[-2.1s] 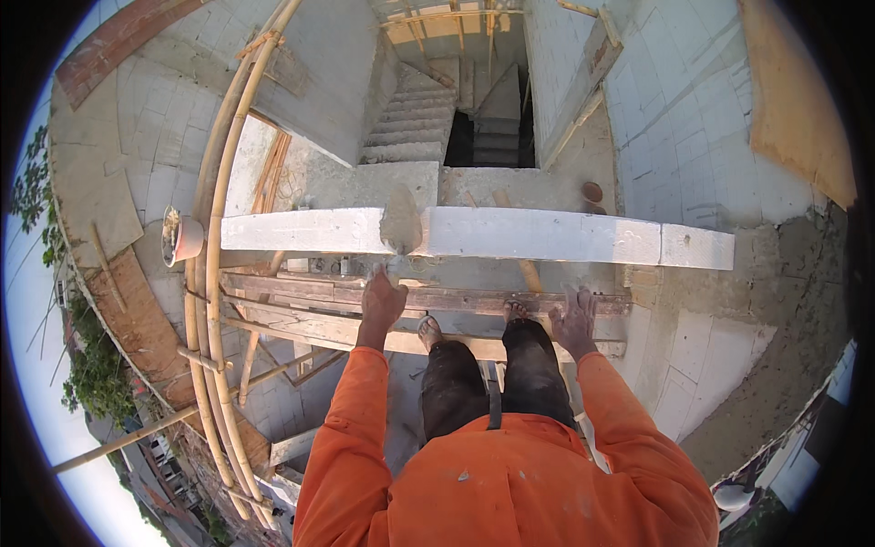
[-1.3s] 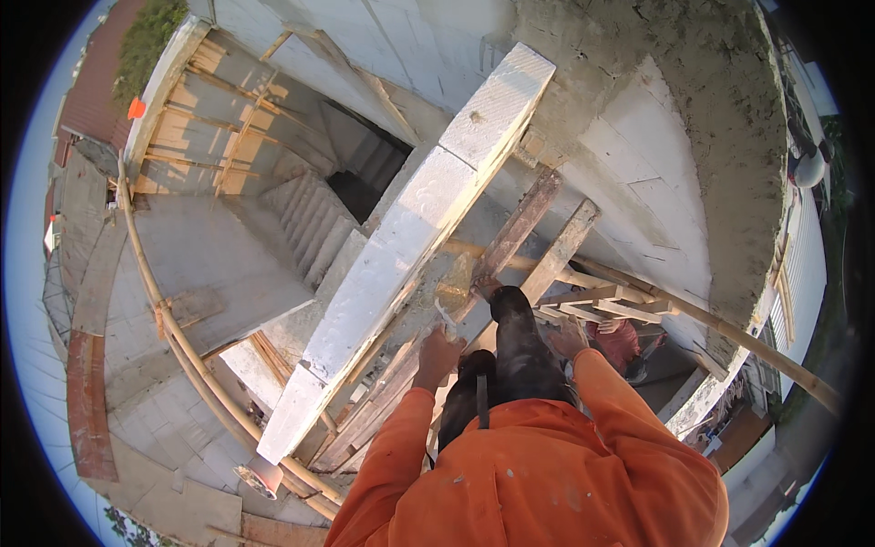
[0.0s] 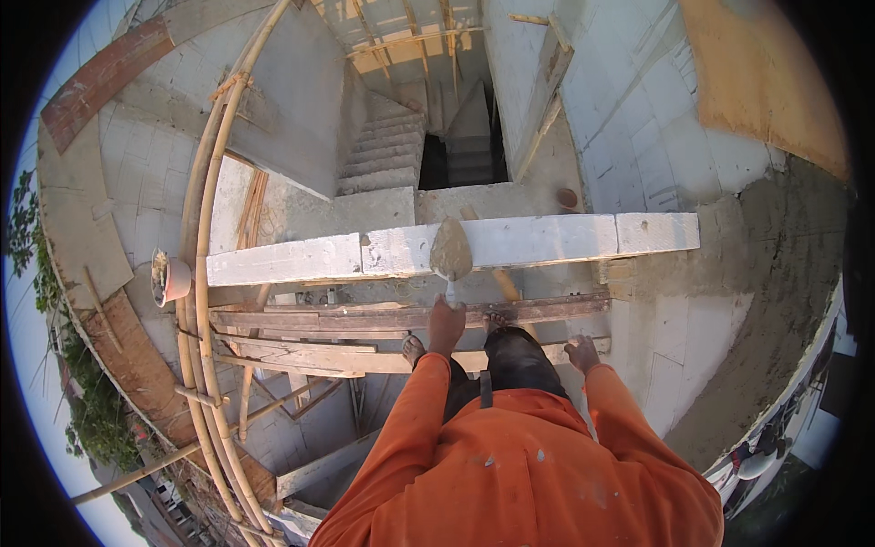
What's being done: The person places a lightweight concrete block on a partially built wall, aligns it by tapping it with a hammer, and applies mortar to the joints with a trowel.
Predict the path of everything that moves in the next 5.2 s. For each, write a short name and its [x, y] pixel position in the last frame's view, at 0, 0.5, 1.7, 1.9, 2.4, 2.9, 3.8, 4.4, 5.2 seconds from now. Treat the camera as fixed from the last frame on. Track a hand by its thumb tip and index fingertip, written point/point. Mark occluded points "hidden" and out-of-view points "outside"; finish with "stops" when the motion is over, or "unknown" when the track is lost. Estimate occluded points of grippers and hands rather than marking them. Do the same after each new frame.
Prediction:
metal masonry trowel: [451, 256] [415, 331] [342, 400] [362, 370] [443, 280] [358, 321] [334, 448] [290, 420] [180, 357]
left hand: [462, 306]/[446, 300] [412, 378]/[405, 365] [360, 432]/[351, 430] [376, 409]/[362, 404] [458, 331]/[442, 320] [394, 372]/[379, 360] [354, 457]/[357, 460] [303, 433]/[302, 436] [198, 372]/[200, 374]
right hand: [565, 351]/[567, 345] [561, 332]/[561, 329] [538, 339]/[537, 337] [525, 323]/[521, 322] [562, 331]/[562, 327] [532, 302]/[530, 300] [328, 267]/[335, 228] [345, 277]/[347, 236] [332, 307]/[343, 287]

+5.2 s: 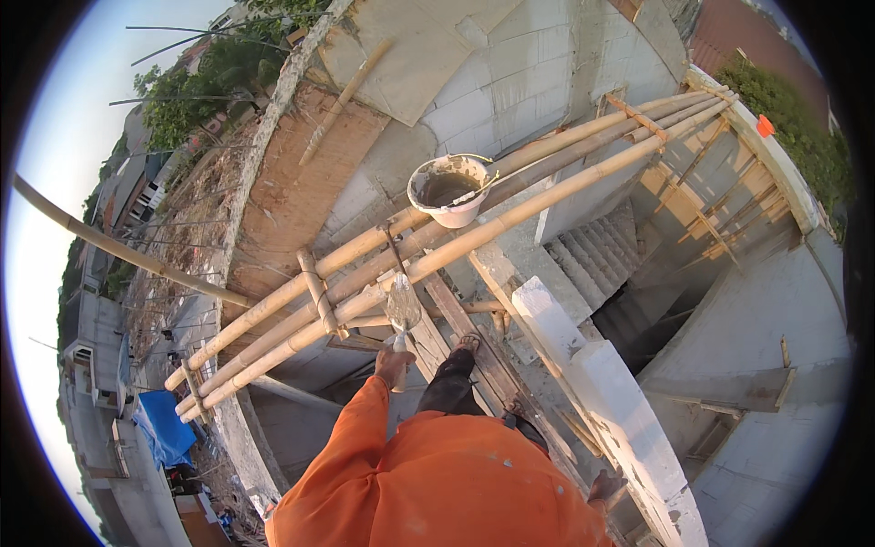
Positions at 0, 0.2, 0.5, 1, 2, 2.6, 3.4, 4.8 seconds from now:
metal masonry trowel: [402, 308] [430, 250] [471, 190] [502, 182] [560, 231] [632, 354] [588, 353] outside
pink mortar bucket: [450, 190] [450, 190] [450, 190] [451, 193] [514, 297] [555, 343] [468, 534] outside
left hand: [413, 358]/[406, 355] [432, 296]/[425, 294] [463, 230]/[457, 223] [483, 212]/[486, 201] [551, 309]/[558, 300] [557, 402]/[580, 389] [538, 348]/[546, 336] [556, 528]/[555, 539]
right hand: [604, 473]/[622, 468] [568, 484]/[580, 480] [535, 487]/[546, 481] [539, 454]/[550, 448] [527, 360]/[560, 362] [538, 383]/[551, 411] outside outside

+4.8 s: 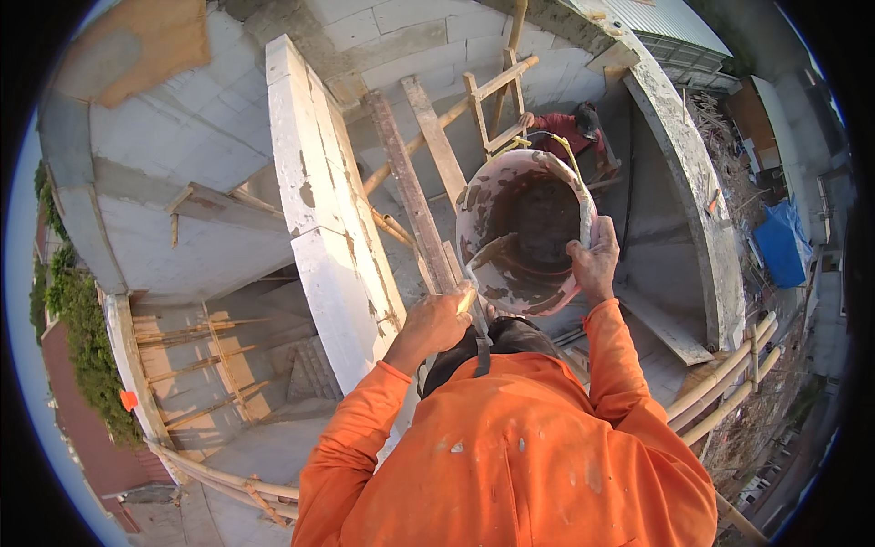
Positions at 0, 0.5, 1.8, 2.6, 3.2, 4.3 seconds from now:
metal masonry trowel: [485, 257] [482, 193] [529, 172] [516, 172] [507, 183] [490, 121]
pink mortar bucket: [526, 232] [491, 224] [513, 207] [509, 206] [499, 200] [495, 96]
left hand: [464, 317]/[467, 283] [469, 256]/[474, 222] [518, 235]/[524, 201] [503, 244]/[509, 208] [486, 249]/[496, 214] [483, 166]/[485, 137]
right hand: [573, 242]/[589, 236] [548, 233]/[561, 221] [586, 205]/[590, 187] [580, 200]/[581, 175] [569, 203]/[573, 183] [547, 96]/[550, 84]

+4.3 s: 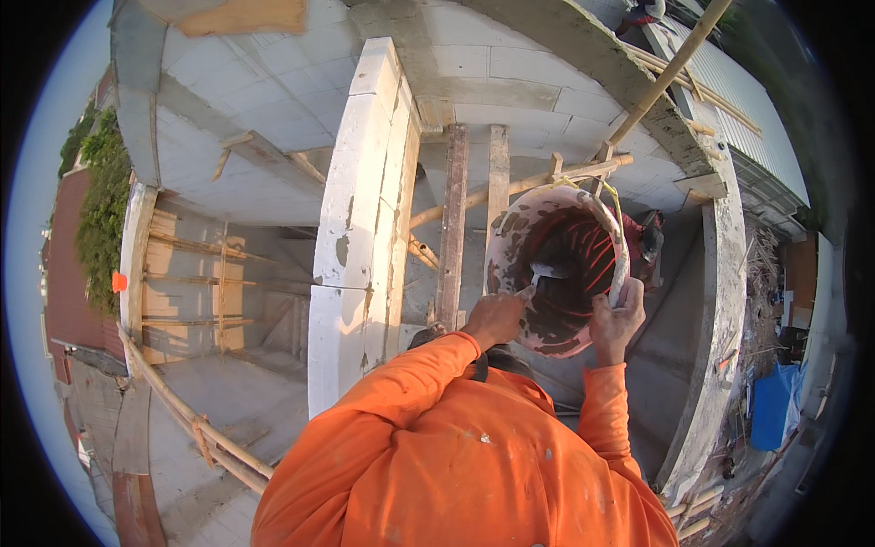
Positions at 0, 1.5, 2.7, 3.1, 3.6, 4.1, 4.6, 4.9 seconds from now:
metal masonry trowel: [543, 273] [437, 149] [436, 119] [422, 117] [413, 86] outside [424, 34] [444, 90]
pink mortar bucket: [556, 269] [466, 128] [472, 111] [467, 104] [460, 100] [358, 20] [477, 100] [474, 75]
left hand: [512, 319]/[530, 286] [452, 187]/[451, 179] [457, 146]/[451, 142] [442, 141]/[436, 139] [408, 113]/[408, 115] [393, 22]/[397, 26] [391, 67]/[391, 58] [436, 118]/[432, 104]
right hand: [605, 296]/[616, 286] [480, 100]/[486, 97] [490, 89]/[490, 94] [485, 82]/[488, 86] [487, 84]/[488, 79] outside [511, 96]/[516, 91] [504, 72]/[509, 65]

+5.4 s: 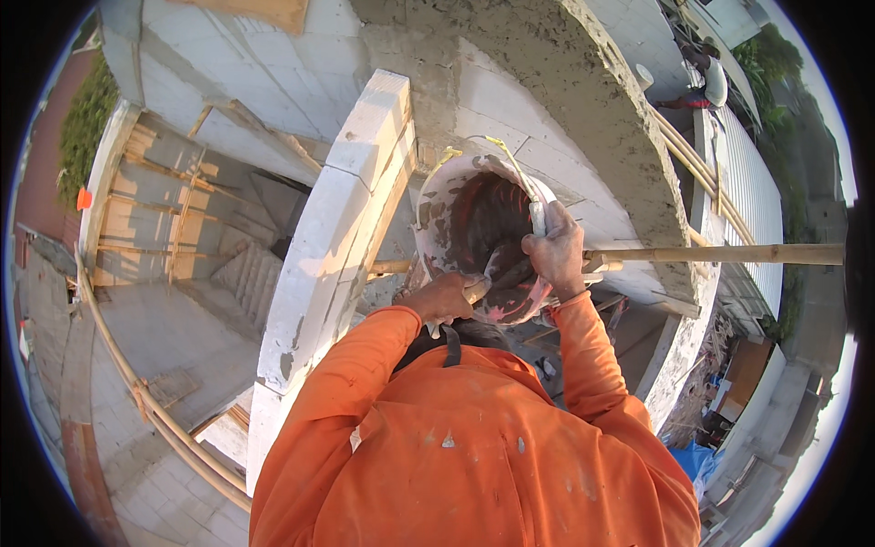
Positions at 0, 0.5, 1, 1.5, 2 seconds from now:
metal masonry trowel: [503, 271] [491, 250] [376, 102] [375, 94] [351, 131]
pink mortar bucket: [488, 238] [490, 219] [470, 212] [518, 272] [516, 269]
left hand: [466, 315]/[472, 288] [448, 313]/[460, 283] [353, 153]/[357, 138] [366, 135]/[361, 114] [353, 181]/[339, 154]
right hand: [531, 237]/[543, 225] [535, 230]/[542, 221] [510, 235]/[520, 227] [543, 302]/[554, 300] [544, 298]/[555, 292]

